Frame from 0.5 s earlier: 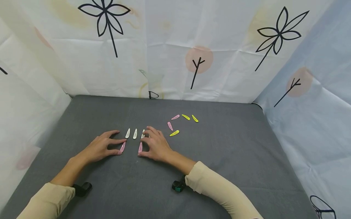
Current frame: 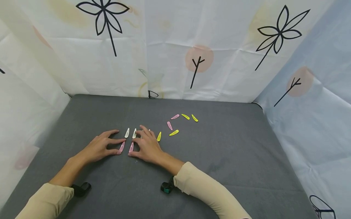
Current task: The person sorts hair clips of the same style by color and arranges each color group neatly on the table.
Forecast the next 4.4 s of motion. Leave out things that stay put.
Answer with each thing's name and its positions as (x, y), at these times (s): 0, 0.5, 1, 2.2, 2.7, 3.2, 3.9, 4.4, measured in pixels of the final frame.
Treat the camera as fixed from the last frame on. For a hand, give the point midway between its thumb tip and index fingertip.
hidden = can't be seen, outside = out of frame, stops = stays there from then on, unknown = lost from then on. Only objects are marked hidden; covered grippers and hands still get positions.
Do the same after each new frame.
right hand: (128, 149) (128, 149) (130, 147) (170, 129) (171, 127) (175, 123) (169, 126) (169, 127)

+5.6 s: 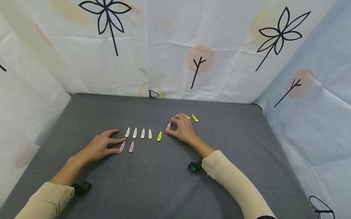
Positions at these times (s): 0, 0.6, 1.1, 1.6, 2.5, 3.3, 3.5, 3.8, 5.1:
pink hair clip: (168, 127) (151, 143) (141, 148) stops
right hand: (167, 128) (149, 144) (139, 149) (138, 148) (171, 119) (177, 118) (177, 120) (176, 122) (174, 116)

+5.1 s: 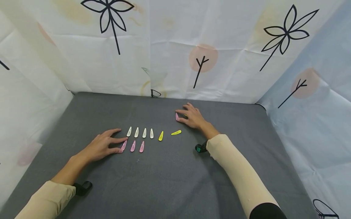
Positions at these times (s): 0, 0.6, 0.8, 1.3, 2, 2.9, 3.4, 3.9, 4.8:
pink hair clip: (177, 117) (177, 118) (176, 118) (164, 134) (154, 148) (151, 148) stops
right hand: (176, 115) (176, 117) (174, 118) (162, 135) (151, 149) (148, 149) (166, 136) (191, 118) (197, 116)

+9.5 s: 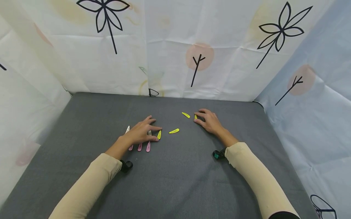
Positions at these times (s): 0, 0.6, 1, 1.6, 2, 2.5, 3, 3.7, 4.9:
yellow hair clip: (159, 135) (157, 141) (157, 146) stops
yellow hair clip: hidden (196, 117) (195, 117) (196, 117) (196, 117) (196, 118) (193, 122) (173, 142) (165, 148)
left hand: (159, 135) (158, 141) (158, 147) unknown

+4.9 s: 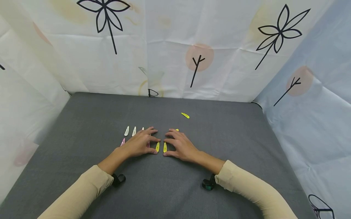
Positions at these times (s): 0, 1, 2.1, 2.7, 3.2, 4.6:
yellow hair clip: (177, 130) (174, 131) (174, 132) (174, 132) (174, 132) (172, 147)
right hand: (162, 149) (175, 132) (176, 136) (174, 134) (173, 132) (170, 148)

